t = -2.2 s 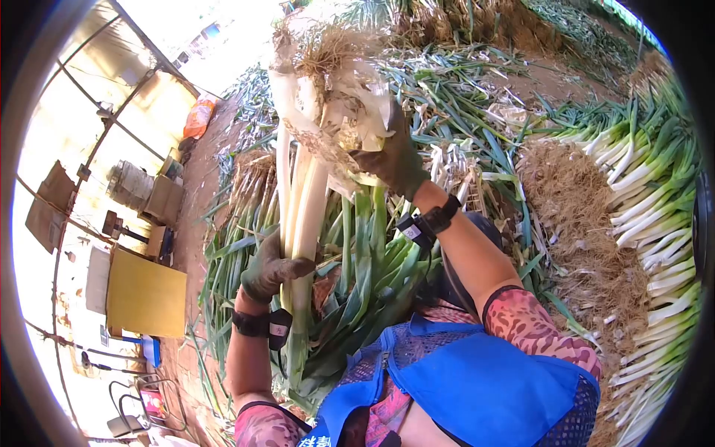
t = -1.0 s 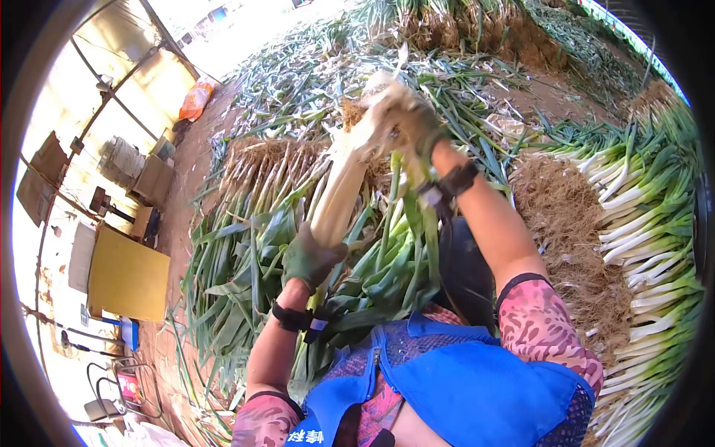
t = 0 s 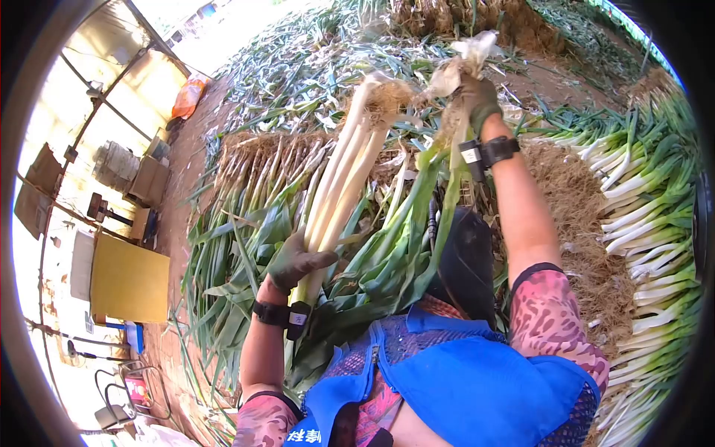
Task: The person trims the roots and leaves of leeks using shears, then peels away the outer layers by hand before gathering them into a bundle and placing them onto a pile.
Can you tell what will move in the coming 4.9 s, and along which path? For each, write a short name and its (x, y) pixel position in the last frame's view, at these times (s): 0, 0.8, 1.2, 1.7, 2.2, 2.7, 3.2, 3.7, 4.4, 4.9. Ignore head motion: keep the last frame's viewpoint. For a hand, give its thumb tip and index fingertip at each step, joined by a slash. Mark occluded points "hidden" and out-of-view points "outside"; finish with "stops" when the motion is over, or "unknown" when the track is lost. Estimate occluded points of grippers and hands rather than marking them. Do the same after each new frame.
bunch of leeks: (317, 244) (326, 249) (341, 247) (340, 246) (209, 228) (45, 287) hidden (55, 354) (52, 355) (85, 302)
handful of leek skins and leaves: (452, 129) (478, 133) (431, 183) (478, 128) (562, 193) hidden hidden hidden hidden hidden
left hand: (335, 256)/(332, 231) (327, 261)/(340, 244) (357, 261)/(344, 236) (355, 262)/(335, 236) (205, 195)/(202, 193) unknown
right hand: (444, 78)/(443, 81) (486, 85)/(473, 88) (403, 158)/(402, 138) (483, 70)/(483, 68) (587, 146)/(588, 134) (515, 120)/(515, 105) (100, 289)/(85, 269) (271, 270)/(276, 270) (175, 236)/(166, 228) (136, 252)/(94, 218)

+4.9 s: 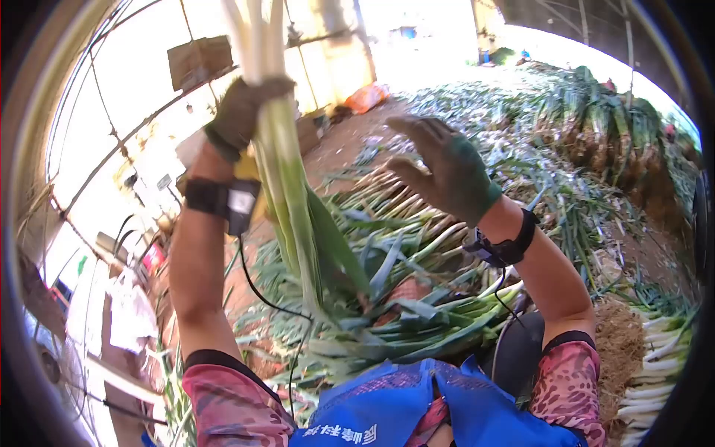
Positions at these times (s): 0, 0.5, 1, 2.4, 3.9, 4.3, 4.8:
bunch of leeks: (279, 151) (560, 257) (565, 259) hidden hidden hidden hidden
bunch of leeks: hidden hidden hidden hidden (501, 304) (508, 296) (502, 288)
left hand: (276, 87)/(291, 88) (539, 246)/(545, 221) (512, 243)/(520, 236) (542, 195)/(540, 187) (489, 297)/(486, 296) (496, 300)/(495, 286) (497, 293)/(494, 293)
right hand: (400, 164)/(396, 122) (550, 202)/(528, 175) (541, 231)/(530, 214) unknown

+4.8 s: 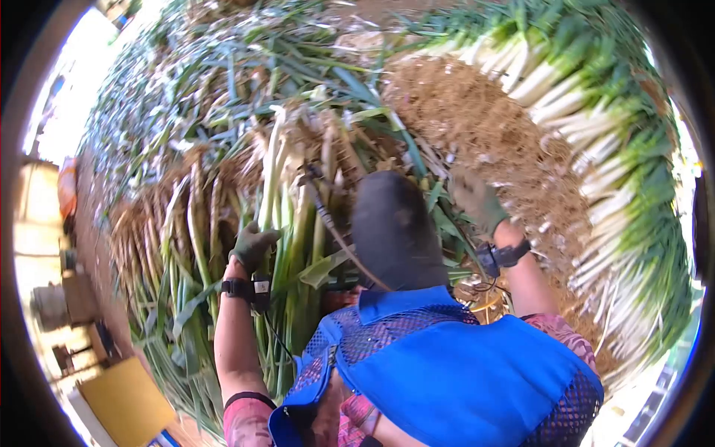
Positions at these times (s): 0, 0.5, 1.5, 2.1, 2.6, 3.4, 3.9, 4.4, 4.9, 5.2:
bunch of leeks: (274, 223) (247, 271) (289, 246) (288, 249) (275, 251) (230, 285) (243, 311) (244, 321) (224, 328) (221, 326)
handful of leek skins and leaves: hidden hidden hidden hidden hidden hidden (304, 92) (233, 151) (272, 133) (264, 133)
left hand: (276, 233)/(275, 231) (248, 258)/(252, 255) (258, 242)/(266, 244) (253, 227)/(264, 227) (272, 259)/(271, 249) (243, 275)/(247, 267) (261, 328)/(254, 307) (264, 325)/(249, 301) (244, 336)/(241, 309) (244, 333)/(237, 310)
right hand: (449, 197)/(445, 187) (322, 215)/(334, 208) (302, 211)/(301, 205) (294, 208)/(288, 213) (285, 218)/(280, 221) (276, 187)/(291, 132) (310, 54)/(313, 49) (228, 149)/(222, 143) (254, 121)/(248, 115) (250, 111)/(242, 102)

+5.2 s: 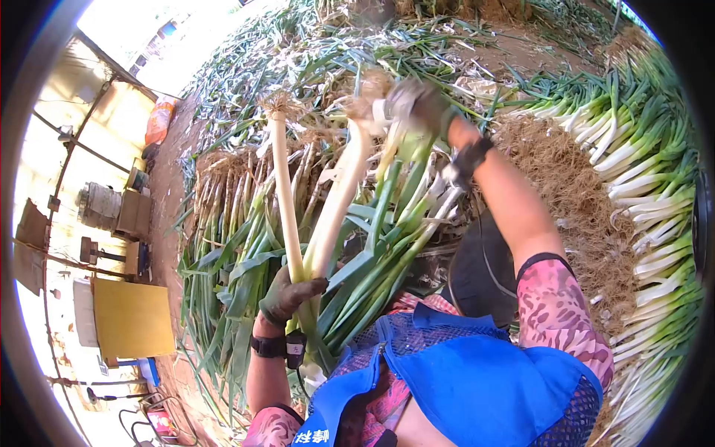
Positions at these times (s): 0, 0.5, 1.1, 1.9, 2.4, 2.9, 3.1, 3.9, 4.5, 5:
bunch of leeks: (308, 272) (339, 261) (332, 264) (312, 257) (330, 251) (328, 250) (319, 225) (599, 176) (648, 170) (647, 171)
handful of leek skins and leaves: (402, 134) (402, 155) (465, 84) (593, 112) (562, 278) hidden hidden hidden hidden hidden
left hand: (327, 285)/(326, 266) (349, 277)/(346, 263) (345, 282)/(345, 268) (330, 267)/(332, 259) (342, 264)/(343, 261) (345, 265)/(343, 253) (341, 231)/(341, 206) unknown
right hand: (397, 113)/(391, 104) (384, 155)/(377, 149) (454, 44)/(453, 44) (641, 71)/(649, 70) (569, 193)/(576, 194) (339, 171)/(296, 158) (334, 145)/(316, 145) unknown

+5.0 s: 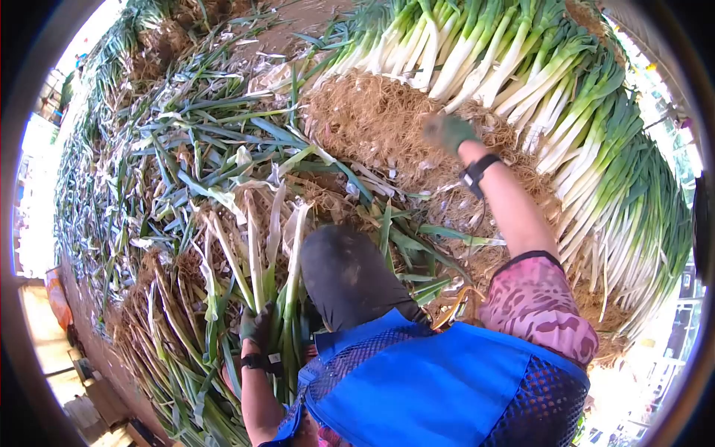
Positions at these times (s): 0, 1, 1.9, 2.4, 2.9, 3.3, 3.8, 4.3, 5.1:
bunch of leeks: (266, 307) (223, 364) (232, 381) (228, 368) (217, 384) (186, 420) outside outside outside
handful of leek skins and leaves: hidden hidden hidden (237, 154) (194, 175) (236, 379) (243, 306) (237, 268) hidden
left hand: (269, 306)/(264, 302) (202, 350)/(200, 342) (246, 393)/(237, 368) (239, 369)/(231, 356) (227, 376)/(217, 362) (170, 399)/(169, 388) outside/(147, 446) outside unknown
right hand: (437, 114)/(442, 114) (233, 352)/(236, 344) (187, 259)/(184, 215) (213, 140)/(217, 137) (162, 169)/(164, 163) (232, 391)/(218, 382) (270, 328)/(265, 319) (248, 277)/(253, 264) unknown

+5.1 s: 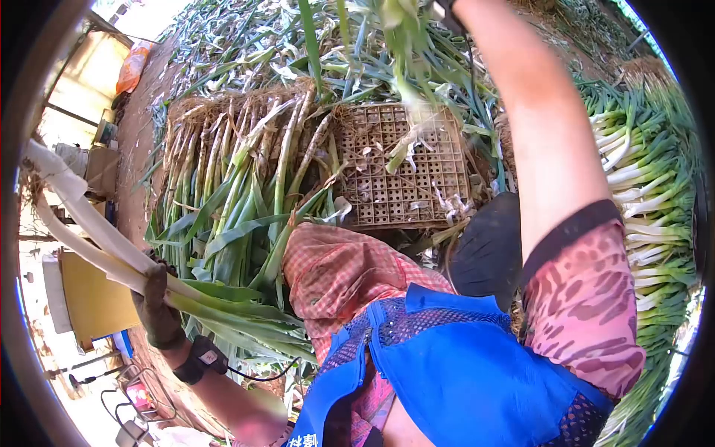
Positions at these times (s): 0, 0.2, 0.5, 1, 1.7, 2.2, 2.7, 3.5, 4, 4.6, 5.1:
bunch of leeks: (180, 272) (203, 253) (247, 221) (332, 246) (377, 212) (443, 236) hidden (665, 250) hidden hidden hidden
shears with orange hose: hidden hidden hidden hidden hidden hidden hidden hidden (523, 181) (409, 174) (390, 169)

